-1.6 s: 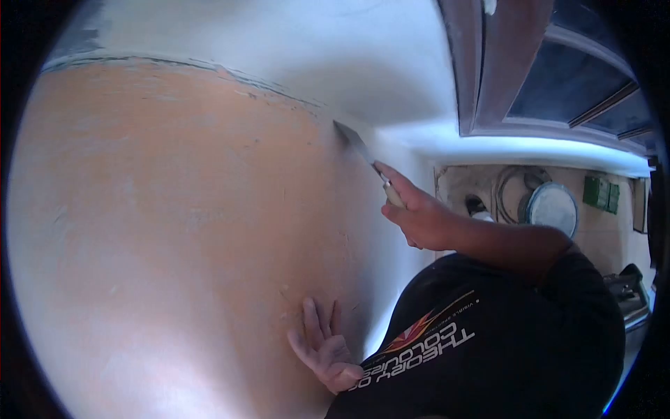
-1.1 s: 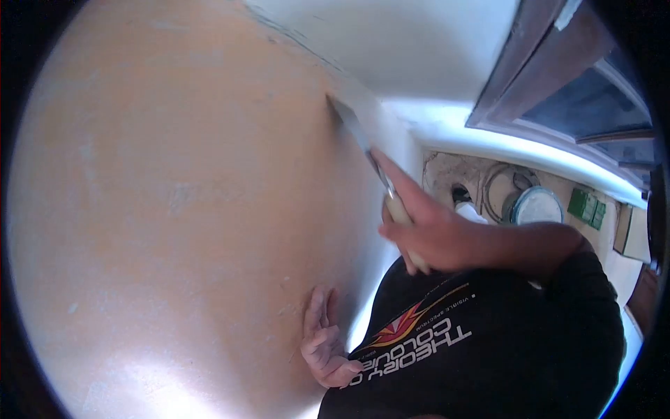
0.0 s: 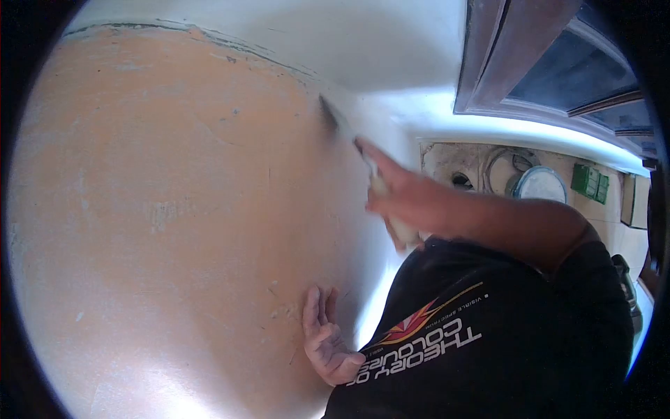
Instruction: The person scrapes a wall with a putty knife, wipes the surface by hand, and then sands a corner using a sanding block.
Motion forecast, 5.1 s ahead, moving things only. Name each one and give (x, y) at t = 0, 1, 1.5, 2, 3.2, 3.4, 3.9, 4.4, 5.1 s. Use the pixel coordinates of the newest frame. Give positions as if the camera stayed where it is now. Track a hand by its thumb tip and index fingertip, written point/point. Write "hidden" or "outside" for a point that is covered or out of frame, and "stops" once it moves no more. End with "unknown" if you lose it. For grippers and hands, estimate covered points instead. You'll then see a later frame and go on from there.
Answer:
putty knife with cream handle: (366, 159) (374, 131) (436, 163) (470, 184) (325, 120) (384, 155) (372, 132) (344, 112) (286, 142)
left hand: (364, 364)/(322, 322) (370, 350)/(332, 312) (380, 375)/(361, 385) (325, 388)/(301, 414) (126, 289)/(28, 290) (159, 280)/(47, 276) (174, 294)/(70, 283) unknown
right hand: (372, 205)/(364, 148) (392, 173)/(378, 119) (379, 137)/(375, 124) (480, 197)/(471, 174) (349, 149)/(347, 128) (400, 176)/(391, 154) (390, 153)/(374, 127) (373, 149)/(350, 131) (322, 180)/(306, 154)

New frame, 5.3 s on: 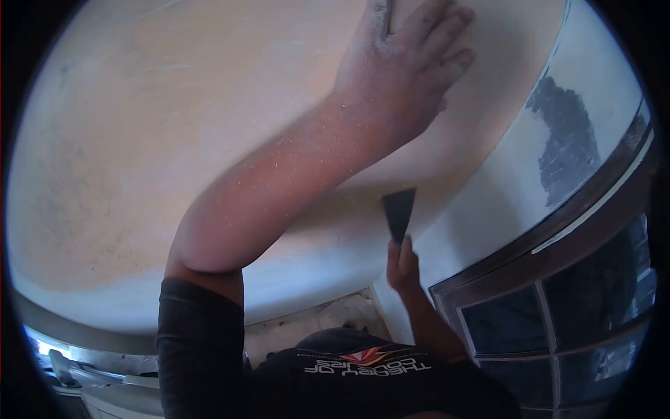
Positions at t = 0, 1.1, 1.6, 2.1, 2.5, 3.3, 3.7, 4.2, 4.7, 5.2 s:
putty knife with cream handle: (399, 224) (243, 273) (183, 264) (183, 293) (148, 335) outside outside outside outside outside
left hand: (458, 103)/(485, 47) (105, 279)/(83, 266) (184, 316)/(167, 286) (188, 294)/(198, 286) (153, 332)/(152, 330) outside outside outside outside outside
right hand: (394, 250)/(398, 246) (237, 292)/(249, 268) (195, 301)/(204, 286) (210, 315)/(203, 297) (129, 288)/(119, 281) (98, 393)/(88, 374) outside outside outside outside

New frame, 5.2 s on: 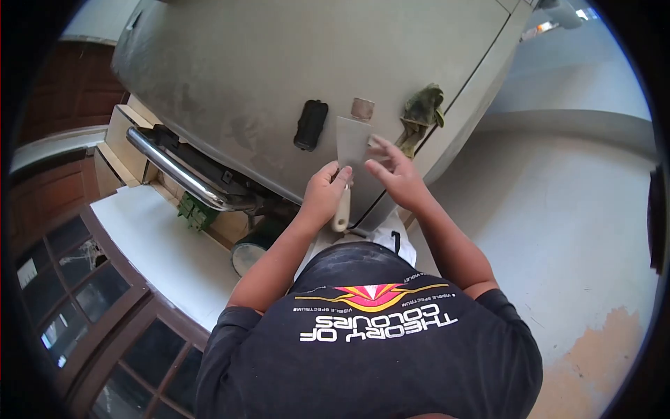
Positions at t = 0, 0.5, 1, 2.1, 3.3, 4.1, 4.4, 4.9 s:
putty knife with cream handle: (349, 168) (386, 108) (378, 101) (378, 101) (378, 101) hidden hidden hidden
pale strip of sandpaper: (375, 144) (375, 144) (375, 144) (365, 139) hidden (428, 389) (367, 417) (275, 418)
left hand: (351, 171)/(351, 174) (356, 121)/(353, 108) (337, 124)/(342, 115) (234, 292)/(231, 291) (464, 349)/(499, 289) (441, 373)/(491, 360) (397, 390)/(446, 380) outside
right hand: (367, 165)/(376, 137) (385, 124)/(399, 101) (414, 100)/(419, 86) (356, 143)/(358, 126) (490, 326)/(501, 315) (422, 398)/(435, 399) outside outside

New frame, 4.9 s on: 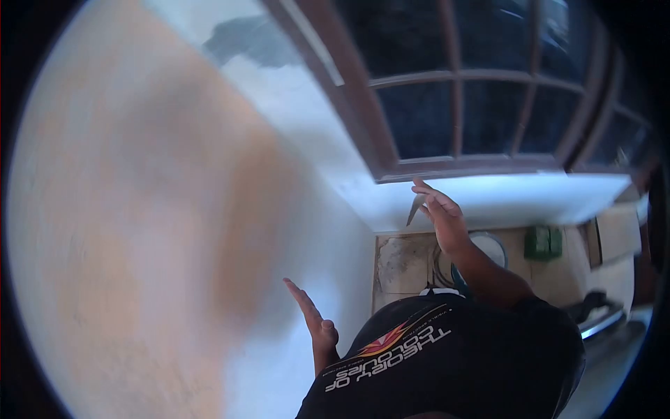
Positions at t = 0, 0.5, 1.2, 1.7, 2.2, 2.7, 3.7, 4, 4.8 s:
pale strip of sandpaper: (416, 207) (496, 268) (317, 294) (315, 300) (314, 315) (293, 319) hidden hidden hidden
left hand: (327, 324)/(287, 282) (350, 286)/(341, 214) (290, 376)/(263, 357) (298, 380)/(270, 360) (285, 387)/(272, 344) (291, 385)/(258, 344) (194, 368)/(147, 323) (192, 382)/(146, 341) (212, 360)/(171, 315)
right hand: (429, 194)/(414, 185) (516, 263)/(505, 249) (319, 272)/(312, 275) (301, 279)/(297, 284) (318, 322)/(315, 305) (294, 319)/(294, 305) unknown

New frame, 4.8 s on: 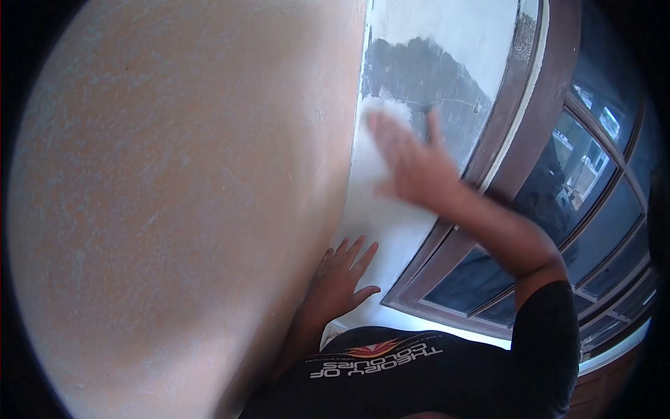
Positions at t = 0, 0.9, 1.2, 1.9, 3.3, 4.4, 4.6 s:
pale strip of sandpaper: hidden (364, 109) hidden hidden (423, 48) (450, 29) (371, 105)
right hand: (377, 189)/(374, 124) (373, 166)/(365, 107) (394, 130)/(383, 58) (402, 187)/(374, 113) (415, 105)/(413, 42) (395, 95)/(434, 23) (370, 172)/(365, 102)

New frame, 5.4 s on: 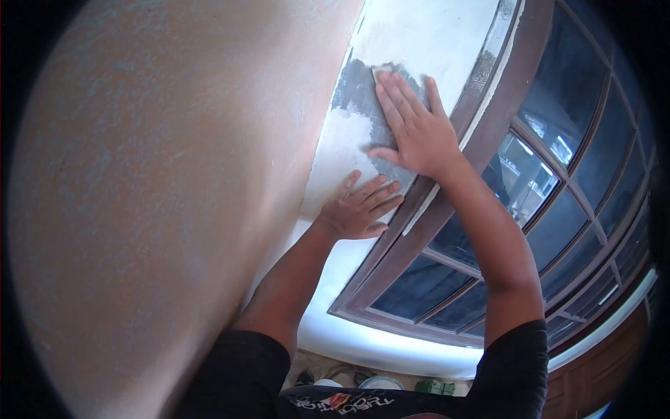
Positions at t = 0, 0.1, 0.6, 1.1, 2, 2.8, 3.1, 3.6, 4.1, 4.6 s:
pale strip of sandpaper: (384, 82) (406, 63) (423, 95) (432, 130) (426, 120) (399, 82) (340, 135) (333, 142) (340, 142) (350, 126)
left hand: (386, 226)/(401, 198) (385, 224)/(402, 196) (386, 224)/(399, 196) (386, 225)/(397, 198) (386, 223)/(399, 196) (386, 223)/(398, 201) (379, 227)/(391, 202) (383, 225)/(397, 204) (383, 223)/(399, 203) (396, 198)/(366, 143)
right hand: (376, 139)/(393, 76) (385, 127)/(396, 63) (382, 140)/(425, 87) (394, 171)/(437, 123) (432, 137)/(423, 111) (366, 157)/(383, 92) (339, 213)/(333, 150) (352, 179)/(328, 149) (361, 162)/(347, 144) (367, 148)/(362, 131)

